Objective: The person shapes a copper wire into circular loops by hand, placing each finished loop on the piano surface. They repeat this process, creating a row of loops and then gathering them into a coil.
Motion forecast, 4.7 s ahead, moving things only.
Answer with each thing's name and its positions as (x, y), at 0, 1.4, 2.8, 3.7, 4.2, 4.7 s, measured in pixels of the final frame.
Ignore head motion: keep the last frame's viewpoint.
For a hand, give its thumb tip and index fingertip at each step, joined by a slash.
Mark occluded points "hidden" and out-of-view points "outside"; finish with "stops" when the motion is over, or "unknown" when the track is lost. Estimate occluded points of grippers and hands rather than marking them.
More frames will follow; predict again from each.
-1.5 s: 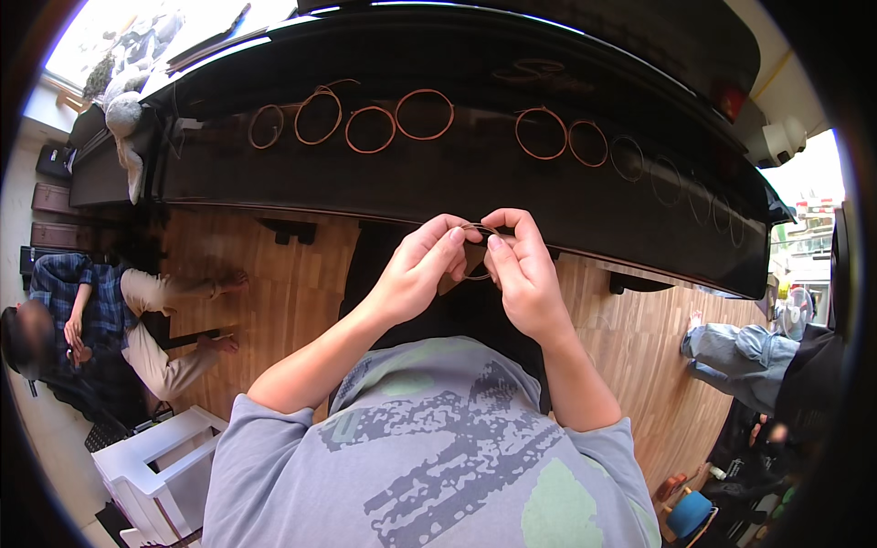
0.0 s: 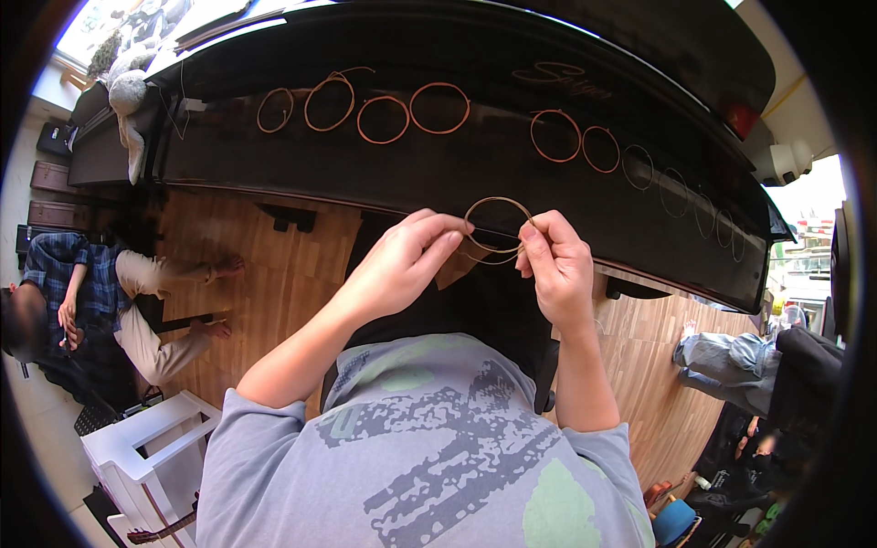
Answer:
coiled bronze wire with red tip: (497, 230) (447, 196) (497, 226) (503, 238) (493, 239) (516, 236)
left hand: (457, 234)/(463, 228) (402, 144)/(460, 151) (461, 179)/(485, 199) (488, 220)/(511, 221) (491, 242)/(493, 249) (494, 213)/(511, 191)
right hand: (526, 225)/(523, 243) (473, 300)/(470, 277) (532, 227)/(526, 208) (524, 209)/(536, 209) (519, 213)/(498, 201) (543, 206)/(538, 228)

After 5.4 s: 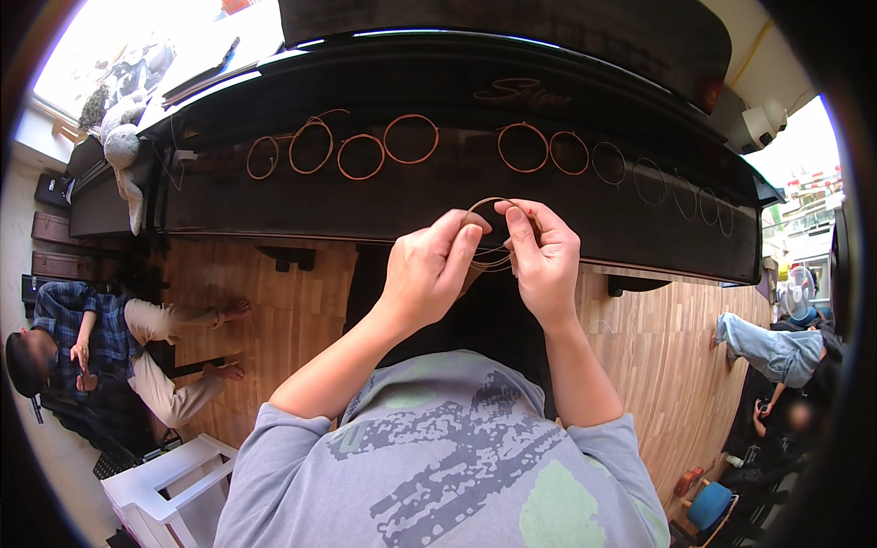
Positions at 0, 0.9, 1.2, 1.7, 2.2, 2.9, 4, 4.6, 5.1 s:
coiled bronze wire with red tip: (493, 234) (489, 239) (487, 258) (494, 253) (485, 242) (490, 246) (494, 245) (487, 246) (481, 249)
left hand: (474, 227)/(479, 228) (477, 240)/(482, 262) (479, 224)/(485, 210) (472, 208)/(486, 234) (449, 198)/(457, 221) (460, 201)/(477, 231) (476, 215)/(481, 241) (473, 213)/(479, 237) (464, 218)/(466, 248)
right hand: (511, 211)/(498, 209) (520, 212)/(511, 241) (506, 212)/(497, 237) (526, 207)/(520, 212) (507, 215)/(504, 217) (508, 217)/(508, 220) (487, 227)/(500, 242) (508, 221)/(505, 226) (564, 184)/(528, 197)

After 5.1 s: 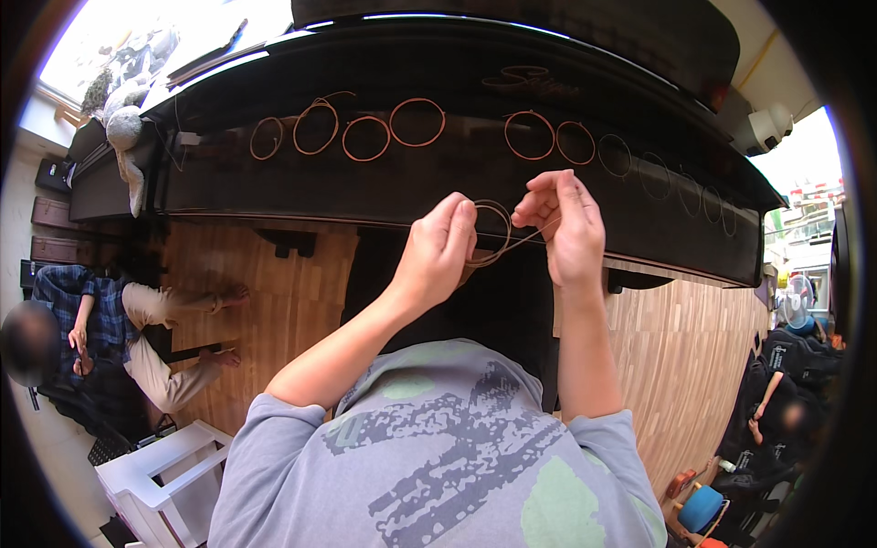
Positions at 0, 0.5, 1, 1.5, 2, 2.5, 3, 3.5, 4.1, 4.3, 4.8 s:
coiled bronze wire with red tip: (485, 233) (482, 224) (482, 228) (491, 209) (504, 229) (484, 205) (471, 193) (478, 194) (485, 205) (486, 213) (484, 212)
left hand: (469, 201)/(469, 232) (466, 193)/(479, 217) (469, 242)/(472, 226) (494, 256)/(490, 234) (493, 280)/(498, 241) (431, 181)/(461, 208) (413, 172)/(441, 196) (428, 172)/(452, 198) (448, 172)/(462, 198) (447, 181)/(465, 204) (455, 177)/(485, 180)
right hand: (569, 172)/(533, 183) (502, 203)/(487, 197) (504, 197)/(499, 211) (530, 183)/(517, 209) (534, 191)/(522, 191) (525, 185)/(508, 175) (516, 232)/(540, 209) (512, 184)/(510, 171) (514, 202)/(514, 201) (494, 203)/(513, 197) (499, 196)/(500, 179)

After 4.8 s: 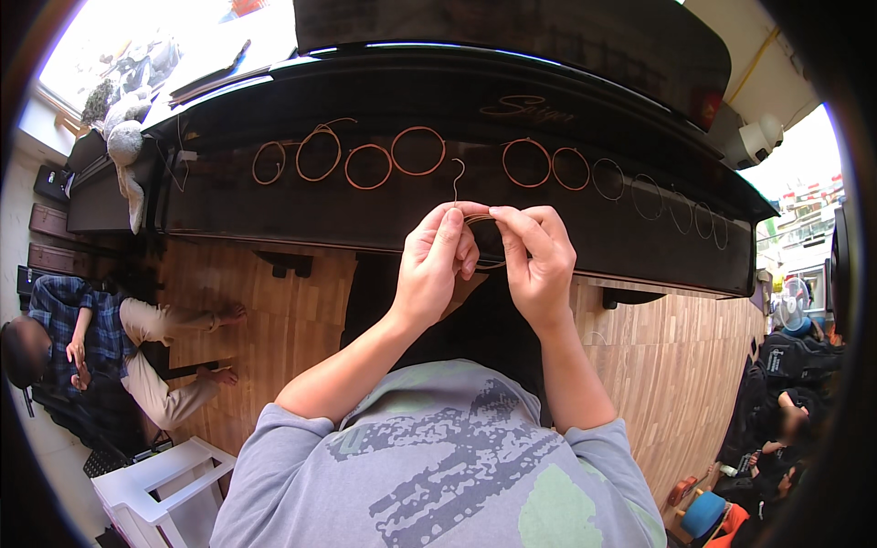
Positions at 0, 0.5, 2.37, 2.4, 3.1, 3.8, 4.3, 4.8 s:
coiled bronze wire with red tip: (484, 241) (491, 240) (484, 241) (484, 241) (467, 229) (456, 234) (465, 236) (462, 241)
left hand: (457, 208)/(485, 209) (463, 215)/(472, 193) (467, 224)/(479, 226) (463, 222)/(477, 228) (458, 214)/(469, 207) (424, 204)/(438, 189) (446, 213)/(461, 198) (444, 230)/(448, 213)
right hand: (498, 225)/(500, 209) (512, 212)/(509, 206) (496, 226)/(502, 221) (497, 225)/(503, 220) (476, 235)/(477, 224) (481, 235)/(482, 213) (486, 226)/(491, 207) (487, 227)/(479, 204)

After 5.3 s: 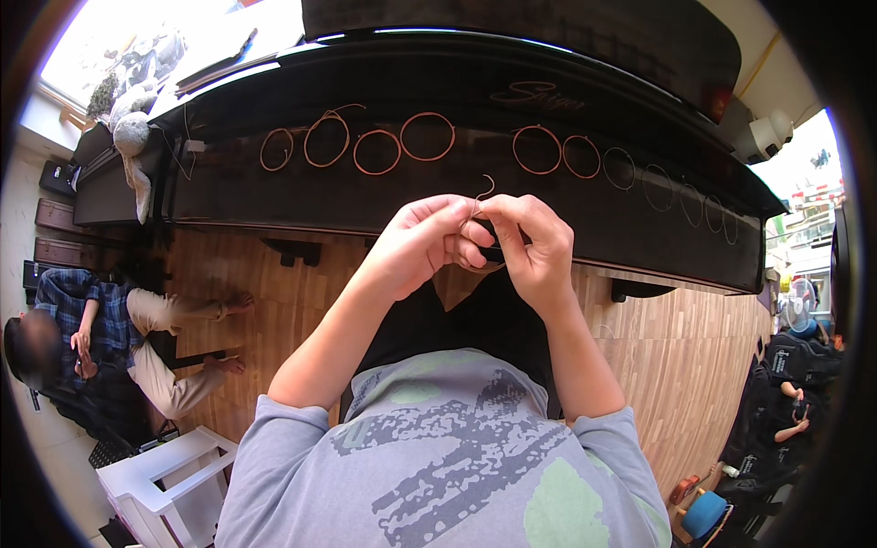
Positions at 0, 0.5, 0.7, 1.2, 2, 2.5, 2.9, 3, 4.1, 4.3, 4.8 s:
coiled bronze wire with red tip: (477, 238) (479, 241) (475, 244) (476, 245) (473, 234) (451, 233) (472, 210) (487, 181) (477, 146) (482, 152) (485, 135)
left hand: (456, 210)/(480, 207) (457, 224)/(485, 214) (461, 232)/(487, 219) (474, 236)/(486, 219) (464, 217)/(466, 191) (447, 205)/(449, 196) (441, 198)/(439, 178) (438, 198)/(432, 172) (408, 228)/(407, 220) stops
right hand: (493, 210)/(494, 198) (498, 209)/(493, 205) (493, 220)/(481, 212) (495, 224)/(485, 213) (490, 228)/(493, 176) (481, 219)/(485, 191) (494, 194)/(495, 195) (510, 169)/(511, 169) (483, 166)/(483, 156) (482, 181)/(482, 174) (483, 166)/(486, 160)

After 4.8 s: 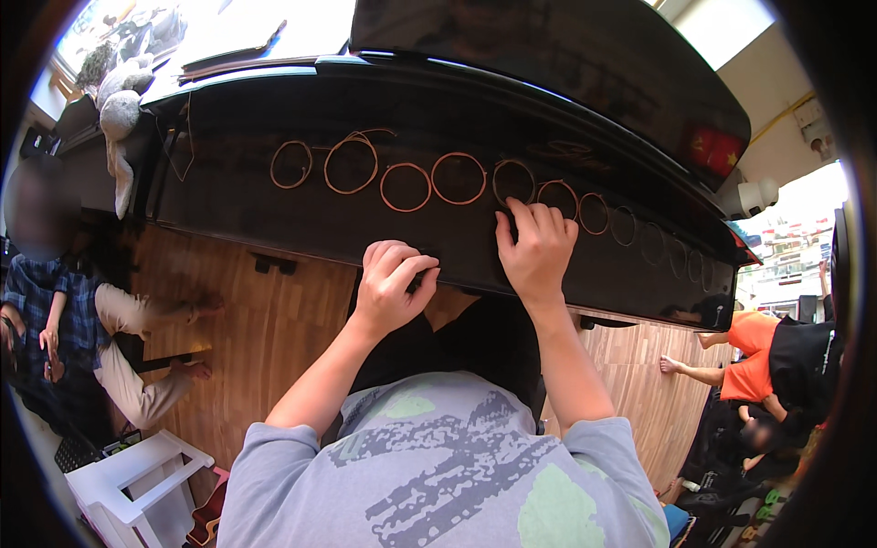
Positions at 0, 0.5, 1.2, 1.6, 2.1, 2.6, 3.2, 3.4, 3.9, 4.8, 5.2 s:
coiled bronze wire with red tip: (514, 184) (511, 211) (509, 199) stops
long uncoiled copper wire: (182, 160) (182, 160) (182, 160) (182, 160) (196, 151) (155, 183) (222, 315) (277, 320) (274, 273) (374, 356) (376, 321)
left hand: (430, 268)/(431, 262) (432, 268)/(433, 261) (432, 266)/(434, 258) (431, 267)/(431, 258) (199, 132)/(178, 134) (102, 176)/(115, 159) (218, 327)/(249, 322) (284, 345)/(315, 345) (303, 350)/(328, 323) (251, 60)/(238, 48) (256, 134)/(257, 134)
right hand: (508, 213)/(512, 209) (502, 227)/(504, 220) (517, 177)/(518, 173) (529, 190)/(532, 184) (471, 255)/(470, 248) (449, 276)/(447, 270) (376, 296)/(374, 286) (288, 264)/(279, 266) (258, 313)/(254, 317) (391, 403)/(397, 414) (422, 408)/(427, 408)

